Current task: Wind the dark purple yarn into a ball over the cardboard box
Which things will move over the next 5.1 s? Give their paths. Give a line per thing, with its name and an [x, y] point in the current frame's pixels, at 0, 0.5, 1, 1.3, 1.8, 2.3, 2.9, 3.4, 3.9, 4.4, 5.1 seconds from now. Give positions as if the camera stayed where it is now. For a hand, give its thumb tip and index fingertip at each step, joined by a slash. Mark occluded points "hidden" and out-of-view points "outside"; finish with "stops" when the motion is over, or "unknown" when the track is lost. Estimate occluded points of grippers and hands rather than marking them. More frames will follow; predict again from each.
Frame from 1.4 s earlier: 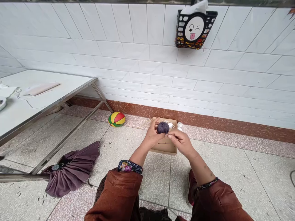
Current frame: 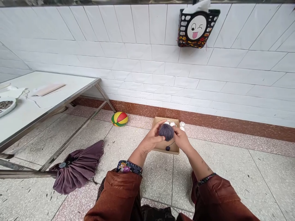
large dark purple yarn ball: [166, 132] [162, 133] [164, 132] [161, 128] [168, 134] [164, 129] [171, 138] [163, 128] [172, 139] [162, 128] [169, 138]
left hand: [166, 138]/[167, 121] [165, 140]/[166, 128] [164, 136]/[166, 124] [160, 129]/[161, 121] [170, 139]/[168, 125] [164, 131]/[165, 124] [171, 142]/[173, 127] [166, 131]/[163, 121] [174, 145]/[174, 126] [165, 132]/[163, 122] [168, 140]/[174, 128]
right hand: [169, 130]/[168, 134] [166, 133]/[164, 135] [170, 130]/[169, 134] [169, 133]/[167, 135] [173, 132]/[172, 135] [170, 134]/[169, 136] [176, 129]/[175, 131] [167, 138]/[167, 141] [176, 129]/[175, 132] [168, 137]/[167, 140] [173, 129]/[172, 133]

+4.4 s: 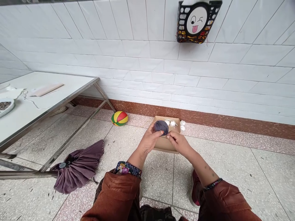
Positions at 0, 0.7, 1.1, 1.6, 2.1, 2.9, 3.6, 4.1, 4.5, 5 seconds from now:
large dark purple yarn ball: [161, 128] [168, 138] [167, 134] [161, 128] [172, 140] [165, 135] [161, 129] [167, 136] [170, 137] [160, 129]
left hand: [164, 132]/[162, 121] [167, 141]/[173, 128] [165, 136]/[168, 127] [166, 131]/[160, 123] [172, 144]/[174, 129] [168, 142]/[168, 129] [165, 132]/[161, 124] [169, 142]/[168, 128] [171, 144]/[170, 124] [163, 133]/[158, 121]
right hand: [168, 137]/[167, 140] [173, 129]/[172, 133] [172, 132]/[170, 135] [165, 142]/[165, 145] [176, 129]/[174, 132] [172, 134]/[171, 136] [165, 141]/[165, 144] [174, 133]/[172, 136] [173, 132]/[171, 134] [164, 142]/[163, 145]

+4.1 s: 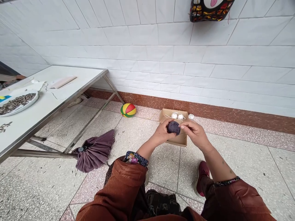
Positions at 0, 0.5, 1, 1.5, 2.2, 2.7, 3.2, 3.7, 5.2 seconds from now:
large dark purple yarn ball: [173, 128] [177, 129] [167, 121] [178, 133] [170, 122] [179, 133] [167, 121] [177, 134] [176, 129]
left hand: [176, 135]/[175, 120] [177, 136]/[177, 117] [170, 126]/[165, 113] [179, 140]/[180, 121] [173, 127]/[168, 115] [178, 138]/[180, 120] [170, 123]/[169, 116] [178, 140]/[181, 123] [173, 135]/[178, 119]
right hand: [181, 126]/[179, 128] [180, 125]/[178, 127] [171, 135]/[170, 137] [181, 121]/[180, 124] [175, 132]/[174, 133] [181, 122]/[179, 125] [172, 134]/[171, 136] [180, 123]/[179, 126] [179, 126]/[177, 128]

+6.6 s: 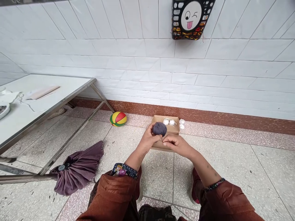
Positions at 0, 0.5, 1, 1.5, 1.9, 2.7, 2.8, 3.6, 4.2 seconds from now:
large dark purple yarn ball: [159, 130] [168, 141] [161, 133] [168, 137] [160, 130] [166, 135] [163, 132] [169, 140] [165, 132]
left hand: [162, 136]/[160, 124] [167, 151]/[169, 127] [163, 141]/[162, 124] [168, 146]/[168, 126] [164, 135]/[161, 125] [166, 143]/[167, 128] [165, 138]/[163, 126] [168, 147]/[171, 128] [164, 137]/[163, 124]
right hand: [164, 142]/[163, 145] [170, 131]/[170, 134] [167, 139]/[166, 141] [170, 133]/[170, 136] [165, 142]/[164, 145] [169, 134]/[169, 137] [168, 136]/[168, 139] [171, 129]/[172, 133] [169, 136]/[166, 136]

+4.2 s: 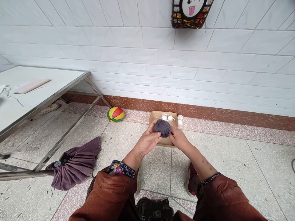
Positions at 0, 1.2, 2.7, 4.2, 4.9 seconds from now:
large dark purple yarn ball: [163, 128] [161, 129] [156, 127] [158, 127] [169, 140]
right hand: [167, 132]/[164, 132] [167, 130]/[166, 133] [163, 137]/[163, 140] [163, 138]/[163, 141] [169, 127]/[169, 131]

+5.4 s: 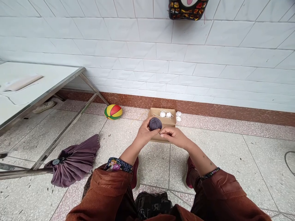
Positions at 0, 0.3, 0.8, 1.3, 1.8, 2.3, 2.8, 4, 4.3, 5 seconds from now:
large dark purple yarn ball: [155, 125] [161, 130] [164, 132] [159, 124] [161, 127] [166, 131] [158, 124] [160, 123] [167, 135] [146, 129]
left hand: [160, 129]/[156, 117] [166, 135]/[164, 123] [163, 137]/[167, 122] [157, 125]/[158, 117] [164, 133]/[161, 120] [166, 137]/[168, 122] [161, 127]/[159, 117] [162, 126]/[161, 116] [166, 140]/[169, 121] [147, 133]/[146, 123]
right hand: [160, 135]/[160, 136] [166, 126]/[165, 129] [167, 123]/[167, 126] [165, 127]/[164, 129] [168, 125]/[168, 127] [168, 123]/[167, 126] [165, 131]/[164, 133] [165, 130]/[165, 133] [170, 121]/[169, 124] [152, 147]/[151, 147]

